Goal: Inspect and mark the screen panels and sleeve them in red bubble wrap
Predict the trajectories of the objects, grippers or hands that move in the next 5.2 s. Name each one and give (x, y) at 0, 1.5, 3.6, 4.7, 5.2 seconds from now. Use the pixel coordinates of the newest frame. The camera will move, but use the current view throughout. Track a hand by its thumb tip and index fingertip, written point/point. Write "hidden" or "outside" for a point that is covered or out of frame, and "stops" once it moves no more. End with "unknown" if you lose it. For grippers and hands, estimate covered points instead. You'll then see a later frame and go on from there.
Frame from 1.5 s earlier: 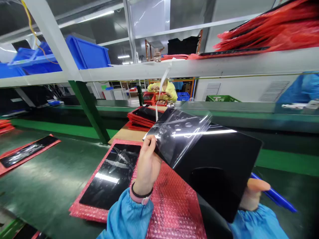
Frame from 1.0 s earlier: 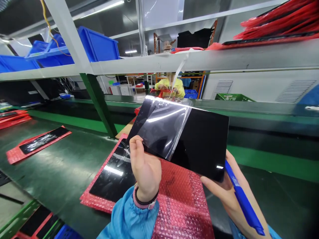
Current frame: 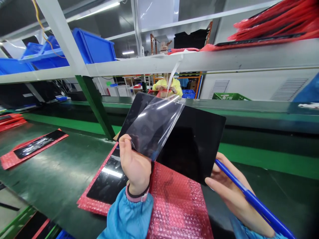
blue pen: (253, 199) (252, 212) (251, 160) (259, 182) (243, 202)
black screen panel: (172, 136) (184, 178) (209, 173) (210, 206) (189, 200)
clear protective film: (156, 126) (182, 179) (216, 186) (239, 229) (195, 220)
left hand: (126, 139)/(129, 138) (150, 145)/(158, 147) (188, 181)/(165, 139) (165, 165)/(162, 154) (152, 190)/(149, 179)
right hand: (206, 175)/(205, 153) (201, 185)/(197, 159) (230, 159)/(239, 154) (230, 169)/(234, 162) unknown

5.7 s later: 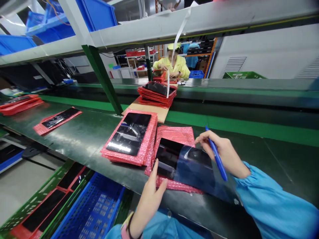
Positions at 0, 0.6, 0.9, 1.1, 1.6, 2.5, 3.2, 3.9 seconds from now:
blue pen: (216, 155) (245, 169) (258, 186) (254, 188) (248, 194) (243, 190) (242, 191) (237, 192)
clear protective film: (207, 173) (191, 167) (197, 161) (194, 166) (191, 168) (189, 167) (188, 167) (187, 166)
left hand: (163, 177)/(158, 163) (169, 159)/(172, 160) (165, 153)/(165, 150) (162, 155)/(160, 151) (156, 168)/(155, 169) (155, 169)/(153, 172) stops
right hand: (203, 142)/(200, 142) (220, 156)/(223, 144) (222, 166)/(223, 165) (220, 166)/(223, 166) (214, 171)/(219, 170) (213, 171)/(216, 171) stops

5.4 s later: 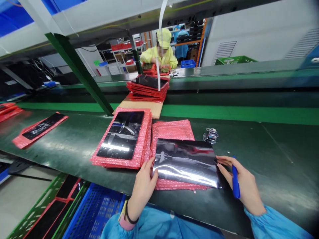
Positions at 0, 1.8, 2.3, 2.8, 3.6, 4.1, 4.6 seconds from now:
blue pen: (235, 179) hidden (225, 153) (227, 149) (214, 159) (203, 159) (207, 155)
black screen panel: (186, 163) (184, 164) (189, 164) (174, 159) (119, 134) stops
clear protective film: (186, 163) (184, 164) (189, 165) (174, 160) (119, 134) stops
red bubble wrap sleeve: (173, 132) (186, 163) (190, 165) (172, 161) (121, 136) stops
black screen panel: hidden (156, 156) (156, 156) (156, 156) (156, 156) (173, 152) (173, 151)
left hand: (156, 168)/(155, 157) (165, 193)/(167, 182) (176, 167)/(175, 158) (157, 155)/(159, 142) (109, 131)/(110, 123) (159, 160)/(160, 146) (161, 146)/(157, 142)

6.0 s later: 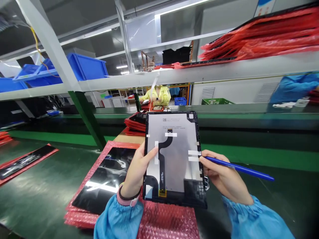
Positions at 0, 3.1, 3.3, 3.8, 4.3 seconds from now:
blue pen: (238, 168) (230, 192) (237, 197) (234, 192) (205, 192)
black screen panel: (173, 158) (162, 159) (162, 159) (169, 174) (169, 174)
clear protective film: hidden (149, 140) (151, 140) (162, 162) (162, 174)
left hand: (159, 147)/(158, 136) (124, 141)/(126, 143) (125, 142)/(127, 144) (133, 146)/(138, 152) (137, 151)/(143, 158)
right hand: (199, 158)/(200, 159) (192, 173)/(188, 167) (199, 175)/(192, 174) (194, 165)/(189, 164) (177, 182)/(187, 149)

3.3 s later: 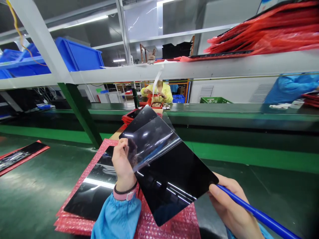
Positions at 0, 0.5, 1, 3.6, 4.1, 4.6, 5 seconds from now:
blue pen: (257, 212) (252, 206) (215, 202) (238, 165) (247, 171) (244, 172) (241, 173)
black screen panel: (165, 163) (174, 180) (174, 180) (201, 182) (201, 191) (197, 191) (201, 191)
clear protective film: (152, 141) (167, 167) (166, 181) (214, 189) (238, 189) (219, 190) (206, 190)
left hand: (124, 143)/(125, 144) (134, 149)/(139, 155) (138, 154)/(144, 162) (167, 179)/(166, 141) (164, 167)/(161, 139) (163, 163)/(160, 138) (163, 165)/(162, 139)
right hand: (210, 183)/(200, 181) (204, 172)/(195, 169) (182, 189)/(194, 152) (216, 157)/(222, 153) (217, 154)/(225, 150) unknown

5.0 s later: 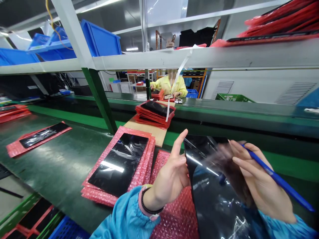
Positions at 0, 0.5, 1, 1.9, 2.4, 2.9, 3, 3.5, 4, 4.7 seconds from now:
blue pen: (277, 179) (248, 181) (237, 184) (204, 226) (201, 222) (212, 223) (213, 221) (214, 229) (210, 212) (215, 202)
black screen panel: (222, 189) (200, 198) (176, 202) (175, 201) (174, 199) (153, 182) (149, 178) (117, 166) stops
clear protective film: (224, 189) (201, 198) (176, 202) (175, 201) (174, 199) (153, 182) (149, 178) (117, 166) stops
red bubble wrap sleeve: (179, 216) (179, 216) (179, 216) (179, 216) (180, 212) (155, 192) (151, 188) (118, 169) stops
black screen panel: hidden hidden hidden hidden hidden (196, 229) (196, 229) (196, 229) (177, 204) (185, 210)
left hand: (189, 157)/(185, 132) (188, 172)/(176, 144) (168, 168)/(167, 161) (168, 183)/(164, 181) (164, 179)/(160, 172) unknown
right hand: (234, 157)/(245, 147) (223, 161)/(229, 154) (223, 173)/(219, 169) (192, 218)/(188, 198) (192, 220)/(187, 206) (197, 217)/(194, 205) (198, 217)/(195, 207) (201, 216)/(189, 206) (183, 200)/(194, 214) (191, 192)/(198, 204)

